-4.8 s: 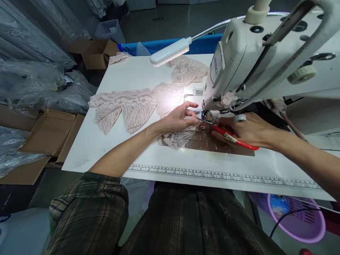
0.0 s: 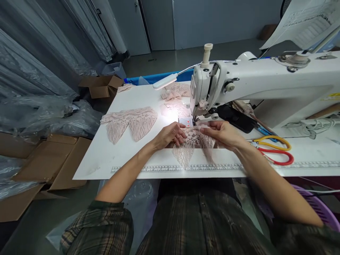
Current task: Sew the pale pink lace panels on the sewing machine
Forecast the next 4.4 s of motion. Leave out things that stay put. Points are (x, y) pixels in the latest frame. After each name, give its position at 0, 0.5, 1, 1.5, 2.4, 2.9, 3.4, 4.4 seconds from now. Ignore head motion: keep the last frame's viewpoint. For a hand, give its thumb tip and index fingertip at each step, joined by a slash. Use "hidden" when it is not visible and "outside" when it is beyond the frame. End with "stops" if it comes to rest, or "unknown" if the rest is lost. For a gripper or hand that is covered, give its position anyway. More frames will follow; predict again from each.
pale pink lace panel: (192, 143) (186, 145) (183, 141) (182, 142) (184, 143) (183, 143) (183, 143) (186, 148)
left hand: (182, 127)/(187, 130) (183, 137)/(179, 125) (179, 137)/(176, 125) (179, 137)/(177, 126) (182, 139)/(178, 128) (182, 139)/(176, 126) (182, 141)/(177, 123) (191, 137)/(191, 131)
right hand: (198, 131)/(197, 130) (200, 139)/(192, 134) (199, 136)/(191, 130) (198, 136)/(191, 132) (202, 140)/(192, 140) stops

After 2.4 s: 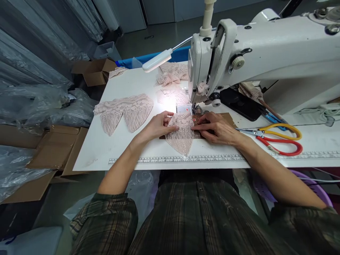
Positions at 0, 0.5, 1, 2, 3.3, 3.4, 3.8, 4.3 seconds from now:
pale pink lace panel: (181, 133) (181, 133) (181, 134) (184, 138) (186, 135) (187, 135) (187, 132) (189, 127)
left hand: (180, 130)/(176, 118) (179, 130)/(173, 116) (179, 132)/(174, 112) (190, 127)/(190, 120) (191, 123)/(193, 117) (191, 123)/(192, 120) (190, 127)/(192, 123) (190, 122)/(192, 115)
right hand: (201, 131)/(190, 130) (202, 131)/(191, 131) (201, 131)/(190, 131) (201, 132)/(191, 131) (200, 129)/(192, 126) (200, 129)/(193, 126) (199, 129)/(192, 124) (198, 124)/(194, 119)

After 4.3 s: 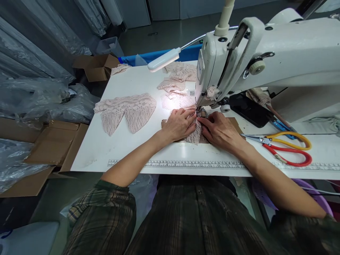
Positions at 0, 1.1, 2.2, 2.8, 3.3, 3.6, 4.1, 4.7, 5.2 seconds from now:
pale pink lace panel: (192, 130) (188, 118) (187, 117) (186, 116) (186, 117) (187, 118) (185, 115) (184, 112) (183, 109)
left hand: (194, 125)/(196, 118) (195, 140)/(192, 138) (195, 132)/(196, 133) (193, 138)/(195, 138) (193, 139)/(194, 141) (190, 141)/(194, 143) (188, 144)/(193, 143) (190, 142)/(196, 135) (192, 139)/(196, 129)
right hand: (202, 128)/(198, 121) (214, 125)/(205, 121) (205, 138)/(194, 136) (207, 137)/(196, 131) (207, 132)/(197, 126) (208, 132)/(196, 128) (207, 132)/(197, 130) (206, 128)/(197, 122) (206, 128)/(198, 121)

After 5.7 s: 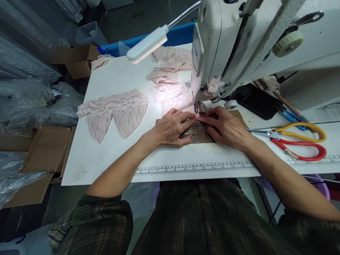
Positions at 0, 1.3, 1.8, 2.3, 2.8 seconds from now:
pale pink lace panel: (178, 101) (178, 100) (177, 98) (176, 96) (177, 95)
left hand: (189, 135)/(196, 123) (192, 133)/(195, 125) (190, 132)/(195, 120) (191, 131)/(195, 115) (191, 127)/(194, 114)
right hand: (205, 127)/(196, 119) (206, 129)/(195, 122) (204, 127)/(195, 118) (206, 125)/(198, 119) (211, 108)/(213, 117)

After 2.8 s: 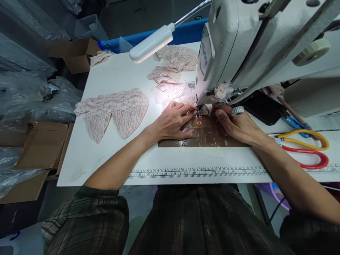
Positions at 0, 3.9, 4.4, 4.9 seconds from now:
pale pink lace panel: (179, 96) (171, 117) (172, 117) (175, 128)
left hand: (192, 130)/(197, 116) (179, 101)/(182, 97) (180, 105)/(184, 97) (188, 124)/(194, 107)

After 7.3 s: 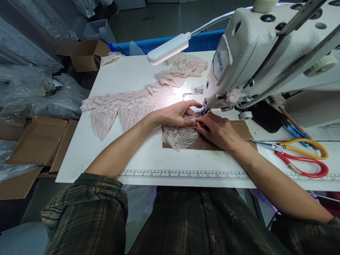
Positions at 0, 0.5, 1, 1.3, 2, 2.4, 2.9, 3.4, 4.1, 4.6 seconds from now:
red and yellow handled scissors: (291, 152) (291, 152) (291, 152) (291, 152) (291, 152) (291, 152) (291, 152) (291, 152) (278, 151) (271, 150)
left hand: (197, 127)/(203, 111) (195, 129)/(203, 112) (195, 128)/(201, 114) (195, 128)/(200, 114) (194, 129)/(201, 115) (193, 129)/(202, 115) (197, 128)/(200, 116) (194, 126)/(197, 116) (192, 120)/(190, 112) (193, 120)/(193, 112)

